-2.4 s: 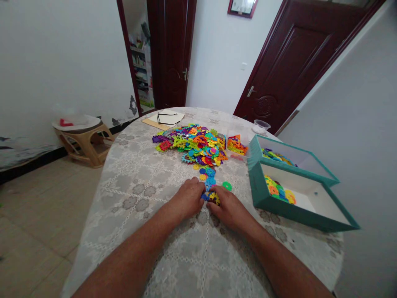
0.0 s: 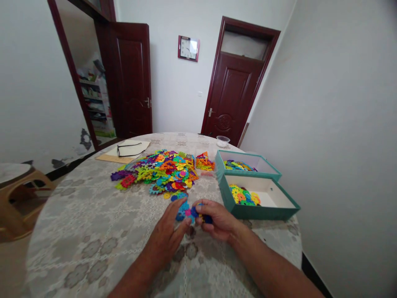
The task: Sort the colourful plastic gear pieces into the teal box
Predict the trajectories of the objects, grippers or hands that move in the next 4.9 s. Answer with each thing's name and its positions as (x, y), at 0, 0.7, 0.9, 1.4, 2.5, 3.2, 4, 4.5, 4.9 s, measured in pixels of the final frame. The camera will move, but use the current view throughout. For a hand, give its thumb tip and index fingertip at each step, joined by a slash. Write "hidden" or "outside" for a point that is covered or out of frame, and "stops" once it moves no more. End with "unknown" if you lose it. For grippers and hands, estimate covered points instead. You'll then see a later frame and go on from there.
green gear disc bunch: (201, 207) (201, 207) (201, 207) (203, 207) (202, 215) (195, 229) (192, 230) (188, 225) (190, 221)
left hand: (187, 218)/(187, 200) (190, 233)/(188, 220) (184, 229)/(185, 219) (181, 227)/(184, 215) (181, 226)/(182, 215) (182, 230)/(182, 221) (180, 231)/(182, 221) (178, 232)/(180, 225) (183, 229)/(187, 217)
right hand: (198, 206)/(197, 205) (225, 191)/(220, 185) (205, 209)/(197, 202) (205, 210)/(202, 206) (202, 219)/(202, 217) (197, 236)/(194, 234) (194, 237)/(187, 228) (187, 233)/(182, 221) (188, 226)/(187, 222)

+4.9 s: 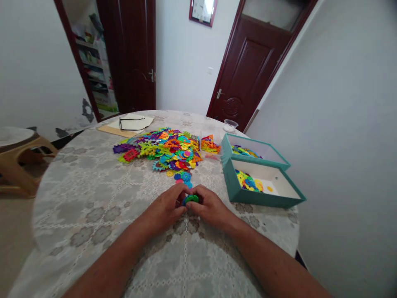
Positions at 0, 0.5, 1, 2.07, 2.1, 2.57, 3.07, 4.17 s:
green gear disc bunch: (192, 199) (246, 170) hidden hidden hidden hidden hidden hidden
bunch of blue gear discs: (185, 177) (185, 177) (185, 177) (182, 179) (182, 179) (182, 183) (183, 188) (221, 167)
left hand: (185, 207)/(190, 196) (182, 200)/(186, 195) (180, 200)/(184, 195) (173, 193)/(174, 183) (173, 193)/(174, 182) (172, 196)/(178, 186) (170, 197)/(181, 181) (174, 206)/(181, 198)
right hand: (190, 204)/(189, 200) (245, 168)/(243, 160) (193, 205)/(194, 204) (182, 183)/(184, 177) (182, 183)/(184, 177) (182, 189)/(180, 181) (184, 193)/(177, 187) (217, 168)/(216, 168)

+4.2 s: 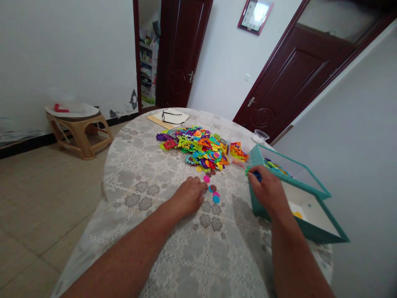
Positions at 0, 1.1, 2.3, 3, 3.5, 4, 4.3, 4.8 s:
bunch of light blue and pink gear discs: (215, 195) (216, 197) (214, 189) (242, 178) hidden hidden hidden hidden
bunch of pink and brown gear discs: (207, 179) (207, 179) (207, 179) (207, 179) (207, 179) (207, 179) (208, 196) (209, 198)
right hand: (251, 175)/(249, 174) (217, 201)/(217, 198) (215, 193)/(210, 188) (243, 179)/(239, 176) (244, 181)/(240, 173) (205, 180)/(205, 175) (209, 196)/(203, 190) (210, 200)/(210, 198)

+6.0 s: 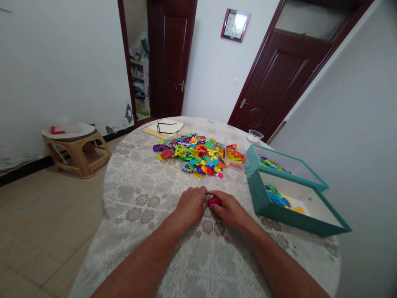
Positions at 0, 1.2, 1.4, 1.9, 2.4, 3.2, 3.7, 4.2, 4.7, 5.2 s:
bunch of pink and brown gear discs: (214, 201) (268, 176) hidden hidden hidden hidden hidden hidden hidden hidden
heap of colourful plastic pieces: (194, 153) (194, 153) (194, 153) (194, 153) (194, 153) (198, 157) (202, 164) (206, 162) (206, 160) (203, 162)
red square window piece: (167, 153) (167, 153) (167, 153) (167, 153) (166, 156) (164, 161) (179, 177) (200, 200) (197, 196) (194, 192)
left hand: (203, 204)/(206, 198) (209, 189)/(208, 186) (209, 188)/(208, 186) (205, 187)/(204, 186) (171, 150)/(169, 146) (179, 151)/(174, 147) (197, 172)/(189, 165) (206, 182)/(201, 172) (211, 201)/(214, 186) (198, 194)/(202, 183)
right hand: (213, 205)/(205, 195) (264, 179)/(259, 174) (274, 180)/(269, 170) (202, 223)/(199, 206) (202, 226)/(197, 209) (198, 223)/(198, 210) (204, 218)/(199, 207) (220, 198)/(218, 192) (226, 192)/(223, 188) (224, 197)/(222, 194)

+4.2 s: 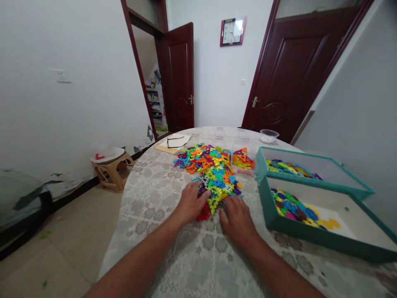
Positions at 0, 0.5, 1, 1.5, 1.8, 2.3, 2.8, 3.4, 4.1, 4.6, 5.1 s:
bunch of yellow and lime toothed pieces: hidden hidden (227, 207) (221, 208) (211, 217) (222, 211) (220, 215) (221, 236) (221, 236) (226, 239) (224, 225)
red square window piece: (204, 213) (201, 208) (197, 204) (193, 212) hidden hidden hidden (187, 210) stops
left hand: (208, 193)/(204, 183) (214, 214)/(217, 197) (201, 206)/(204, 195) (192, 200)/(195, 192) (203, 211)/(208, 197) (208, 214)/(213, 201) (210, 220)/(217, 206) (208, 222)/(212, 223) (210, 226)/(216, 223) (220, 250)/(219, 232) (219, 228)/(217, 224)
right hand: (224, 210)/(222, 203) (229, 204)/(227, 199) (229, 209)/(228, 205) (223, 212)/(221, 205) (214, 220)/(210, 214) (224, 214)/(224, 213) (221, 224)/(217, 213) (223, 217)/(221, 208) (230, 206)/(225, 198) (233, 200)/(228, 197) (235, 234)/(218, 223)

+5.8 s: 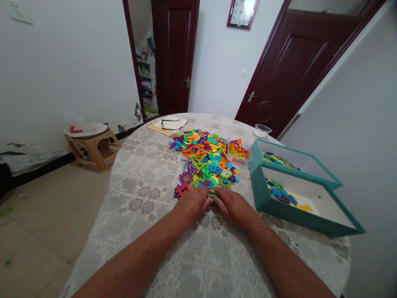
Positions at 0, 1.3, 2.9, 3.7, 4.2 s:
bunch of yellow and lime toothed pieces: (212, 195) (233, 146) hidden hidden hidden
left hand: (211, 200)/(210, 197) (181, 176)/(179, 170) (190, 179)/(191, 174) (206, 187)/(209, 181) (204, 187)/(207, 181)
right hand: (215, 200)/(210, 193) (236, 140)/(237, 140) unknown

